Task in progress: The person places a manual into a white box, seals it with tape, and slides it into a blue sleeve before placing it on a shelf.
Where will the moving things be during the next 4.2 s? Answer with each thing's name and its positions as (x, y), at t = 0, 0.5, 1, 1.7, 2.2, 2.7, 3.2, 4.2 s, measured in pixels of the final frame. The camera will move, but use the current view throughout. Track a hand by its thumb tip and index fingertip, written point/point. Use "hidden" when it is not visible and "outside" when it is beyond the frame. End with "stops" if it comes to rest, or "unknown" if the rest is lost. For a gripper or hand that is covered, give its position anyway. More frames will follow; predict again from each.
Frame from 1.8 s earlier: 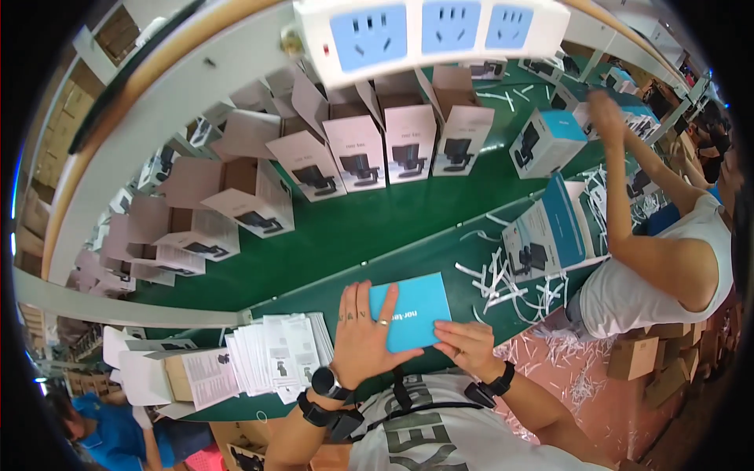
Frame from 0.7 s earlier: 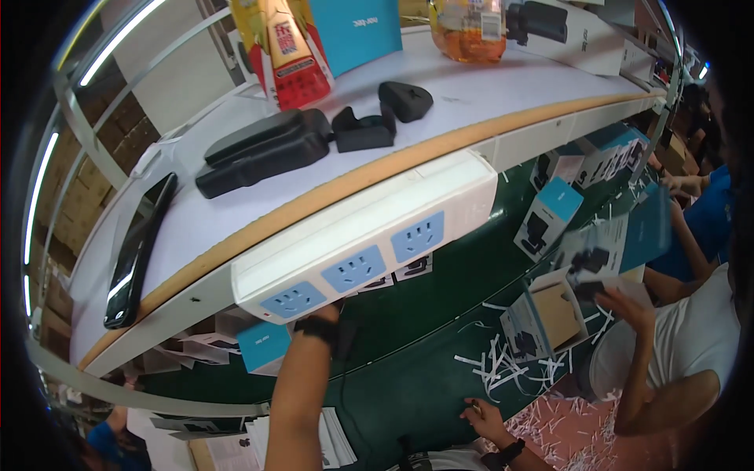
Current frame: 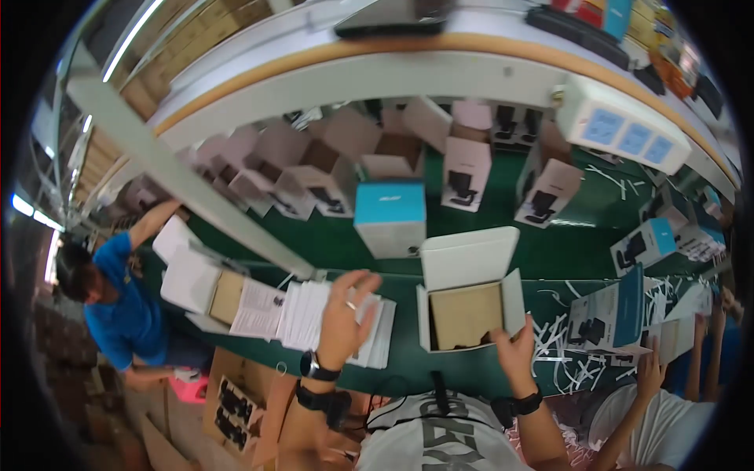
folded paper manual: (363, 326) (354, 314) (363, 333) hidden hidden hidden hidden hidden
small yellow blade tool: (525, 361) (531, 363) (522, 369) (518, 320) (527, 304) (523, 324) (544, 371) (452, 289)
white tape backing strip: hidden hidden hidden hidden hidden (510, 306) (526, 355) hidden
left hand: (377, 311)/(385, 301) (368, 324)/(362, 319) (368, 336)/(353, 319) (477, 345)/(476, 298) (472, 349)/(487, 309) (475, 350)/(488, 311) (470, 349)/(481, 311) (461, 360)/(473, 337)
right hand: (493, 332)/(508, 313) (513, 366)/(517, 353) (506, 370)/(509, 362) (505, 317)/(512, 305) (518, 302)/(524, 297) (504, 317)/(514, 308) (530, 376)/(533, 368) (448, 294)/(452, 291)

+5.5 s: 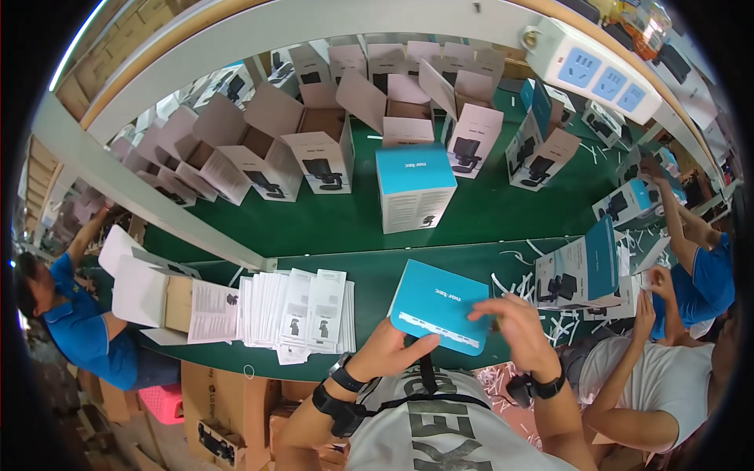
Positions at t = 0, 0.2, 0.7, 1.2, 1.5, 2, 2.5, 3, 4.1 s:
white product box with blue lid: (439, 307) (439, 312) (452, 308) (469, 302) (465, 297) (456, 285) (473, 274) (403, 180) (379, 174)
white product box with blue lid: (406, 120) (406, 120) (406, 120) (406, 120) (406, 120) (406, 120) (406, 120) hidden (482, 147)
small yellow blade tool: (426, 299) (428, 305) (443, 323) (497, 352) (490, 349) (478, 344) (480, 331) hidden hidden
left hand: (438, 349)/(441, 321) (432, 349)/(436, 325) (438, 346)/(440, 316) (424, 342)/(426, 301) (416, 338)/(418, 308) (451, 340)/(467, 296) (447, 324)/(450, 258) (367, 237)/(375, 173) (451, 131)/(448, 129)
right hand: (488, 329)/(477, 312) (423, 314)/(424, 303) (432, 342)/(436, 327) (472, 359)/(482, 320) (468, 341)/(477, 318) (464, 338)/(467, 320) (465, 324)/(468, 307) (473, 257)/(482, 234) (448, 306)/(442, 302)

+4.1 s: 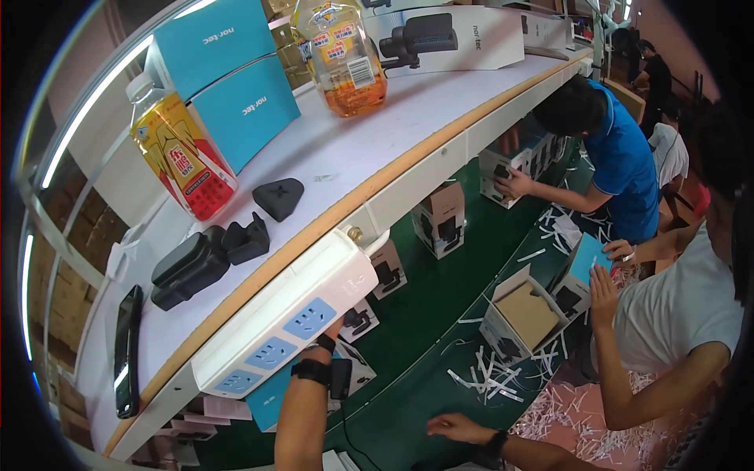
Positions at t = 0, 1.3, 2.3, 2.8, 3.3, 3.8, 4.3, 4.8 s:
white product box with blue lid: (357, 318) (401, 443) (392, 447) (386, 447) (384, 451) (382, 455) (386, 448) (390, 445)
small yellow blade tool: hidden hidden (459, 426) (421, 432) (421, 440) (497, 444) (351, 465) (366, 466)
left hand: (337, 299)/(335, 298) outside outside outside/(400, 456) unknown
right hand: (429, 429)/(425, 425) (457, 450)/(448, 440) (438, 439)/(435, 427) (415, 435)/(414, 429) (412, 446)/(414, 438) (497, 452)/(495, 444) (358, 466)/(351, 463) (365, 469)/(361, 467)

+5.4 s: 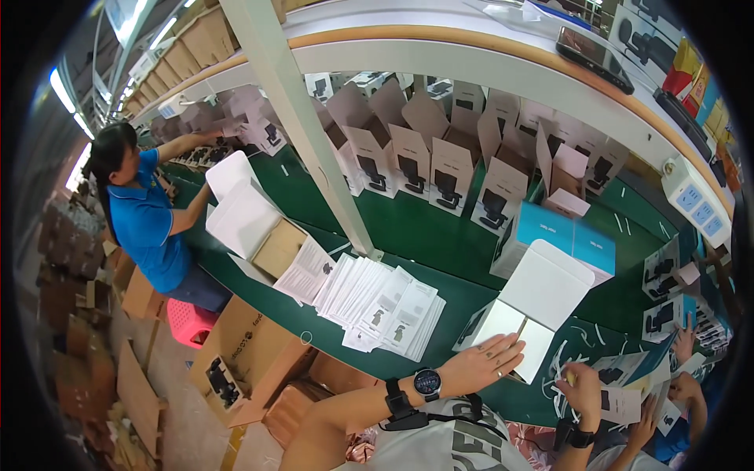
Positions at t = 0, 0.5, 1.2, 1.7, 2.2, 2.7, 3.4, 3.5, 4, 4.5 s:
white product box with blue lid: (516, 330) (525, 350) (517, 341) (516, 359) (530, 361) (530, 334) (537, 325) (537, 323) (542, 323) (553, 237)
small yellow blade tool: (581, 355) (555, 351) (508, 342) (521, 362) (530, 378) (537, 391) (554, 349) (553, 358) (547, 367) (540, 375)
left hand: (496, 374)/(520, 353) (522, 383)/(528, 362) (500, 372)/(510, 345) (493, 389)/(508, 337) (500, 388)/(515, 363) (518, 378)/(543, 343) (516, 365)/(540, 333) (512, 365)/(537, 333) (525, 362)/(556, 313) (539, 249)/(552, 207)
right hand: (566, 376)/(567, 367) (563, 373)/(558, 359) (494, 352)/(497, 340) (577, 395)/(587, 377) (535, 398)/(551, 382) (526, 379)/(540, 365) (553, 340)/(559, 324) (543, 347)/(554, 328) (527, 361)/(546, 337) (539, 375)/(546, 373)

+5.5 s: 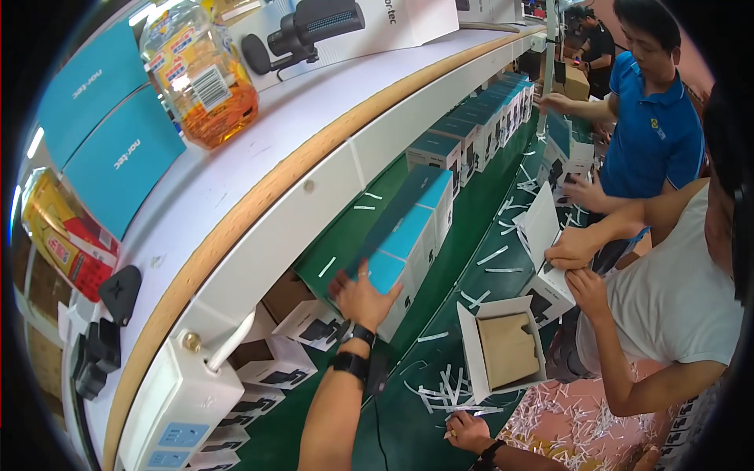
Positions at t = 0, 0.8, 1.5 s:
white product box with blue lid: (309, 324) (310, 339) (387, 466)
left hand: (397, 289)/(363, 263) (284, 340)/(280, 330) outside
right hand: (447, 435)/(450, 427) (443, 440)/(445, 434) outside/(412, 456)

